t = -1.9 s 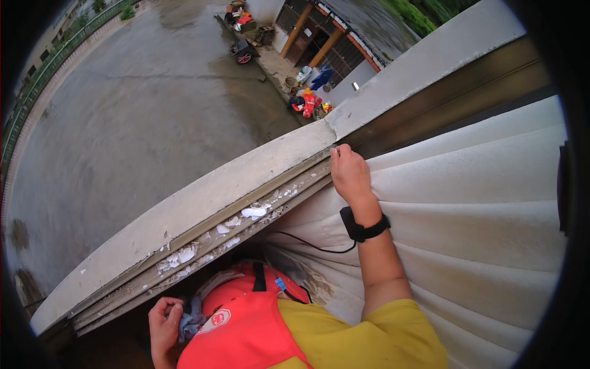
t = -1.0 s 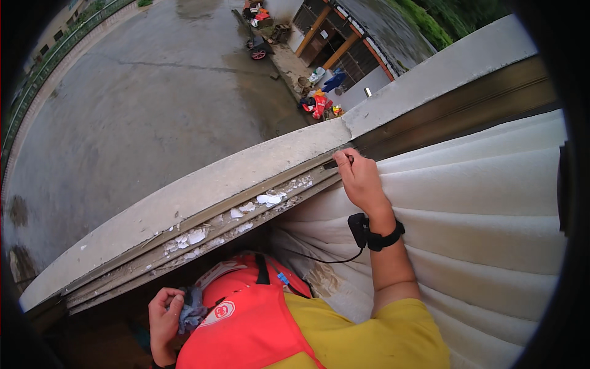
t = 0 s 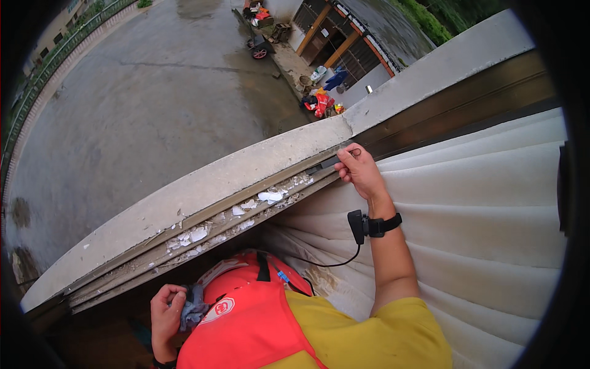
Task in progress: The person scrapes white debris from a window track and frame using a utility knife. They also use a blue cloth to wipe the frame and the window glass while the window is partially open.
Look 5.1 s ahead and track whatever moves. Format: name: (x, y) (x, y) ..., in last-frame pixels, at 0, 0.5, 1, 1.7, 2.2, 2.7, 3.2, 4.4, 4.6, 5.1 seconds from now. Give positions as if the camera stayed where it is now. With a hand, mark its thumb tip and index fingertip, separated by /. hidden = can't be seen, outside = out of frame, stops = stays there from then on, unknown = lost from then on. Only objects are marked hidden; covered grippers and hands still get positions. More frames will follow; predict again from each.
black utility knife: (332, 161) (324, 166) (304, 171) (252, 205) (250, 209) (326, 171) (279, 213) (272, 198) (257, 204) (258, 212)
white debris flakes: (234, 213) (234, 213) (234, 213) (208, 225) stops
right hand: (340, 147)/(341, 150) (333, 152)/(333, 157) (313, 157)/(313, 161) (242, 223)/(247, 223) (241, 227)/(246, 226) (335, 158)/(337, 161) (278, 219)/(284, 216) (273, 202)/(277, 197) (260, 218)/(263, 214) (268, 212)/(272, 207)

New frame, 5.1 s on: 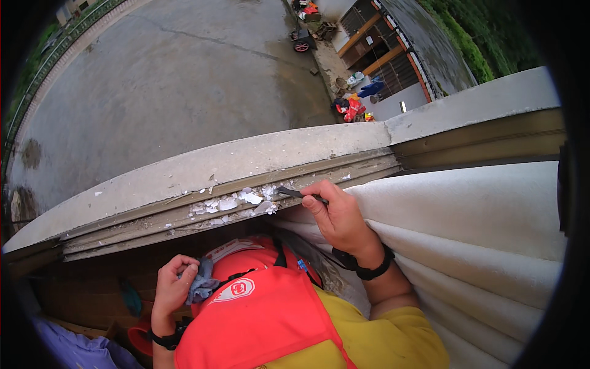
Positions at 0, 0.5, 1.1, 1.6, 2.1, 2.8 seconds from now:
black utility knife: (297, 194) (330, 172) (326, 173) (324, 172) (329, 173) (300, 179)
left hand: (194, 264)/(195, 264) (192, 265)/(194, 264) (195, 264)/(196, 261) (191, 266)/(192, 264) (192, 265)/(193, 263) (191, 262)/(181, 240)
right hand: (308, 195)/(312, 191) (344, 154)/(343, 161) (340, 154)/(339, 162) (344, 152)/(342, 158) (345, 154)/(344, 161) (315, 162)/(313, 169)

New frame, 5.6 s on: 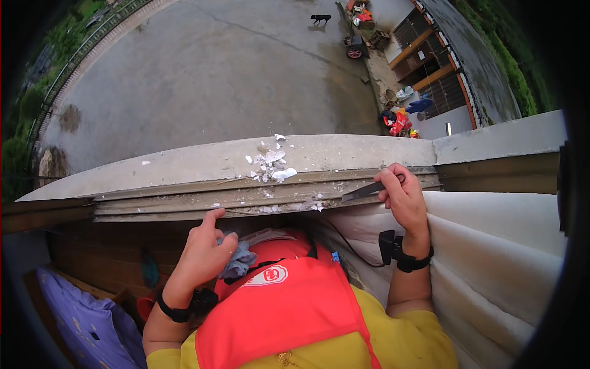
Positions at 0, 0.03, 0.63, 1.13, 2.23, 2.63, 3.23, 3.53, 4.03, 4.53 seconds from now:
black utility knife: (367, 190) (370, 193) (321, 202) (325, 172) (300, 204) (348, 194) (328, 205) (297, 208) (265, 209) (345, 186)
blue cloth: (238, 258) (237, 260) (278, 254) (271, 237) (271, 259) (232, 253) (249, 257) (257, 258) (261, 258) (247, 252)
left hand: (234, 234)/(222, 207) (234, 236)/(221, 209) (276, 238)/(257, 207) (267, 219)/(253, 182) (273, 240)/(261, 204) (224, 240)/(210, 208) (243, 239)/(218, 210) (249, 239)/(225, 209) (254, 238)/(233, 204) (240, 226)/(220, 193)
right hand: (379, 164)/(371, 175) (382, 170)/(376, 180) (340, 186)/(330, 193) (346, 158)/(336, 165) (318, 186)/(309, 192) (367, 176)/(362, 184) (344, 195)/(338, 199) (315, 201)/(310, 203) (282, 198)/(277, 200) (357, 171)/(355, 178)

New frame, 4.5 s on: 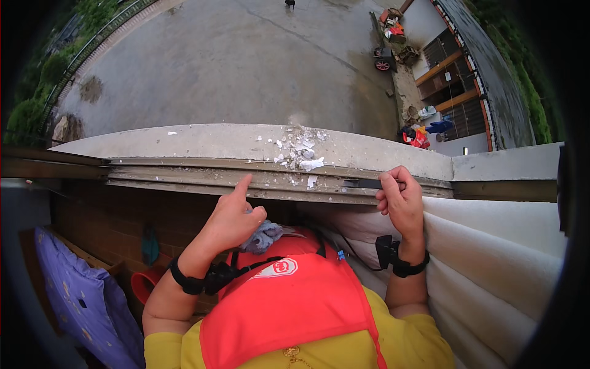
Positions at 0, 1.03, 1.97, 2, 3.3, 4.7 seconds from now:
black utility knife: (368, 184) (364, 170) (361, 172) (348, 167) (159, 167) (252, 168)
blue cloth: (262, 236) (232, 226) (235, 237) (230, 237) (187, 247) (226, 241)
left hand: (260, 208)/(243, 173) (219, 198)/(201, 168) (226, 216)/(216, 180) (221, 217)/(210, 183) (175, 230)/(166, 207) (215, 227)/(200, 196)
right hand: (381, 171)/(378, 178) (381, 159)/(376, 165) (372, 178)/(370, 173) (359, 170)/(357, 167) (189, 168)/(173, 162) (284, 171)/(264, 167)

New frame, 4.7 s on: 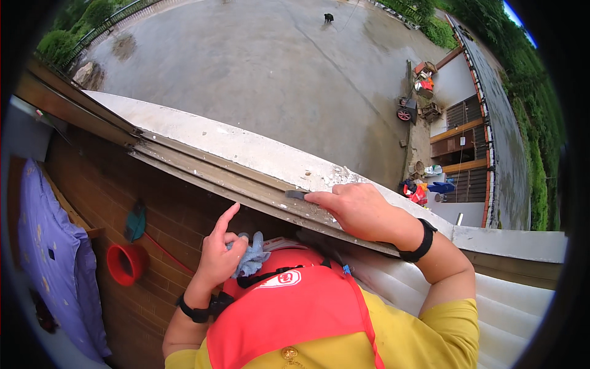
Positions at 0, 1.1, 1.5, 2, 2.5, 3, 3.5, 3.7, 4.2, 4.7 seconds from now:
black utility knife: (299, 195) (289, 200) (325, 209) (403, 228) (404, 243) (411, 239) (394, 244) (404, 245) (397, 241) (406, 238)
blue cloth: (250, 255) (269, 255) (275, 260) (303, 261) (315, 264) (311, 264) (311, 265) (313, 265) (312, 264) (309, 264)
left hand: (243, 239)/(235, 204) (262, 235)/(255, 197) (266, 242)/(261, 204) (302, 242)/(303, 207) (310, 245)/(310, 209) (309, 245)/(311, 211) (307, 246)/(309, 211) (308, 247)/(309, 212) (308, 246)/(309, 212) (303, 246)/(303, 215)
right hand: (328, 206)/(310, 197) (318, 215)/(304, 204) (351, 219)/(336, 212) (418, 234)/(415, 228) (416, 253)/(413, 246) (426, 248)/(421, 244) (411, 252)/(405, 249) (419, 252)/(414, 247) (412, 249)/(408, 245) (417, 243)/(413, 235)

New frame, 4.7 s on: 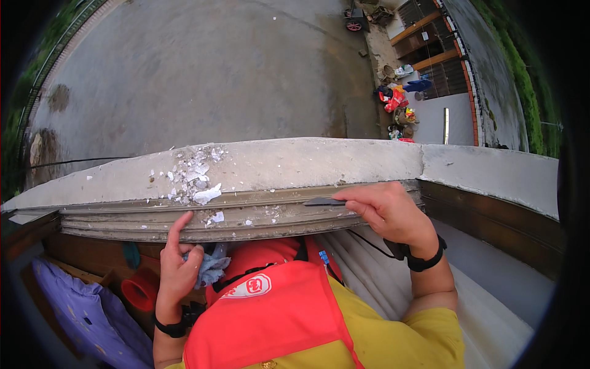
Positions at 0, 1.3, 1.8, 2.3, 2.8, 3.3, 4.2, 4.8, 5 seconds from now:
black utility knife: (326, 202) (249, 220) (257, 217) (323, 206) (347, 206) (331, 208) (334, 205) (304, 209) (316, 206)
left hand: (198, 248)/(188, 213) (205, 243)/(196, 213) (205, 240)/(196, 209) (201, 241)/(194, 211) (200, 239)/(194, 208) (196, 238)/(190, 208) (197, 235)/(190, 205) stops
right hand: (349, 204)/(339, 194) (284, 221)/(270, 209) (276, 223)/(269, 213) (338, 205)/(336, 198) (362, 201)/(360, 198) (353, 204)/(350, 196) (349, 200)/(350, 198) (321, 208)/(321, 202) (337, 200)/(333, 195)

